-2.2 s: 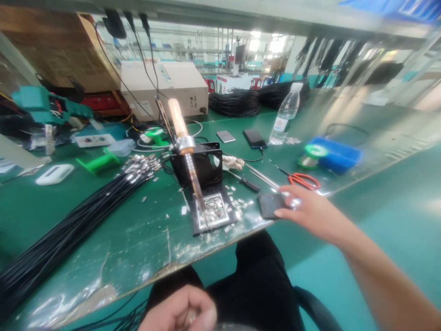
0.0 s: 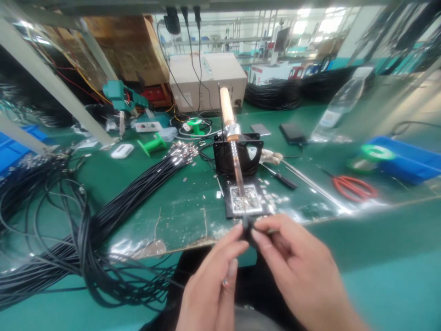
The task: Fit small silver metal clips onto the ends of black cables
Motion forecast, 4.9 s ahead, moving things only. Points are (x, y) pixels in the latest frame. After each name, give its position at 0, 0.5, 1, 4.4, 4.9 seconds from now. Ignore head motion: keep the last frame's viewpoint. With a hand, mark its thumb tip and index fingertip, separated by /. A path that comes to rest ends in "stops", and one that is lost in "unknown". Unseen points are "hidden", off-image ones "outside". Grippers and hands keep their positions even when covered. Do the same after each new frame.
dark gray square pad: (249, 230) (248, 228) (245, 225) (314, 200) (314, 200)
right hand: (260, 231)/(256, 236) (257, 226)/(254, 228) (258, 224)/(251, 224) (400, 142)/(402, 140) unknown

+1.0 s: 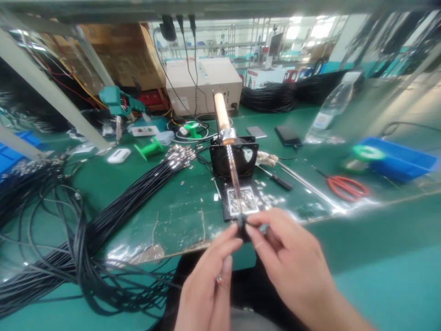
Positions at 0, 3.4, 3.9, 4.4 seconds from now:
dark gray square pad: (243, 227) (310, 201) stops
right hand: (255, 226)/(248, 227) (390, 143)/(392, 141) unknown

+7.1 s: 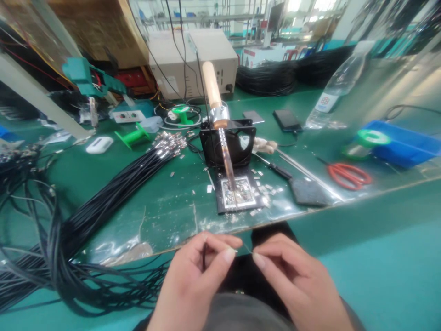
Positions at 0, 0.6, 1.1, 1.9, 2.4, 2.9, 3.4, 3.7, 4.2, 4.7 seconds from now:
black cable with silver tip: (204, 256) (200, 240) (203, 228) (214, 243) (215, 250) (209, 248) (199, 244) (205, 234) (209, 222) (206, 216)
small connector clip: (236, 251) (232, 229) (235, 218) (245, 242) (244, 246) (242, 247) (236, 241) (237, 231) (238, 218) (236, 213)
left hand: (233, 246)/(230, 264) (231, 226)/(227, 225) (235, 217)/(230, 219) (243, 238)/(242, 230) (242, 251)/(245, 257) (238, 248)/(240, 255) (233, 241)/(232, 248) (235, 228)/(232, 235) (236, 218)/(234, 224) (234, 212)/(233, 216)
right hand: (255, 256)/(253, 267) (261, 244)/(258, 248) (252, 235)/(246, 237) (251, 241)/(249, 253) (252, 245)/(249, 259) (250, 245)/(245, 256) (264, 240)/(264, 251) (263, 242)/(261, 249) (250, 229)/(248, 237) (246, 223)/(244, 228)

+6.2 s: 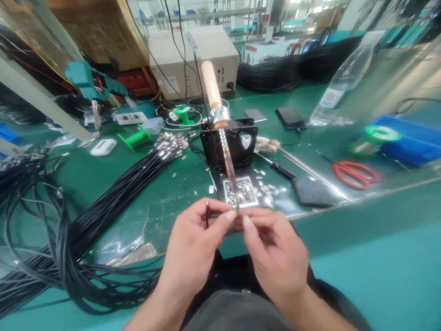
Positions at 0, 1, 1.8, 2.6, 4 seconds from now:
right hand: (248, 221)/(245, 226) (247, 219)/(243, 222) (245, 219)/(241, 221) (261, 222)/(260, 230) (250, 210)/(252, 220)

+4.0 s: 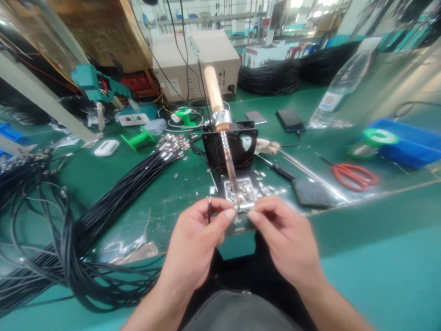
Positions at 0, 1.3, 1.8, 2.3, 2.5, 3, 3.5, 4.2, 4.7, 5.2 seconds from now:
black cable with silver tip: (209, 211) (210, 216) (208, 219) (210, 214) (209, 212) (209, 214) (205, 221) (210, 214) (203, 221) (197, 230)
left hand: (235, 208)/(231, 209) (234, 211)/(232, 213) (234, 213)/(231, 216) (235, 209)/(231, 212) (234, 207)/(231, 209) (234, 209)/(230, 212) (231, 214)/(228, 217) (234, 209)/(231, 212) (228, 215)/(226, 219) (209, 228)/(210, 238)
right hand: (250, 210)/(252, 219) (247, 209)/(248, 217) (255, 212)/(256, 220) (256, 211)/(256, 218) (256, 210)/(257, 218) (256, 210)/(257, 217) (272, 210)/(273, 214) (268, 207)/(269, 213) (290, 208)/(291, 212) (324, 194)/(333, 194)

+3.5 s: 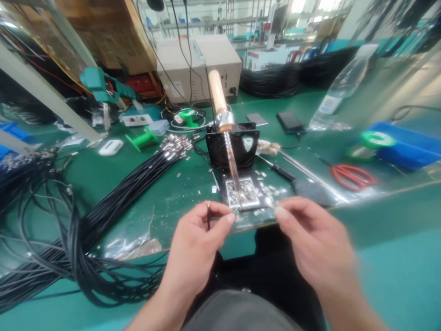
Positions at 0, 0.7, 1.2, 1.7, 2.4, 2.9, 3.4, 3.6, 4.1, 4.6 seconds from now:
dark gray square pad: (314, 191) (314, 191) (314, 191) (311, 193) (314, 193) (258, 237) (243, 221) (243, 223) (242, 226) (243, 221)
black cable with silver tip: (209, 218) (213, 211) (206, 218) (200, 227) (172, 250) (206, 254) (210, 263) (212, 267) (212, 271) (214, 260)
left hand: (234, 211)/(231, 215) (237, 206)/(233, 210) (231, 212)/(228, 217) (212, 225)/(213, 235) (200, 232)/(196, 230) (229, 243)/(235, 244) unknown
right hand: (274, 208)/(275, 212) (270, 205)/(270, 212) (291, 206)/(292, 210) (324, 194)/(333, 194) (326, 197)/(333, 200) (273, 230)/(268, 217) (256, 218)/(252, 212) (257, 226)/(250, 220) (257, 231)/(251, 225) (256, 225)/(250, 219)

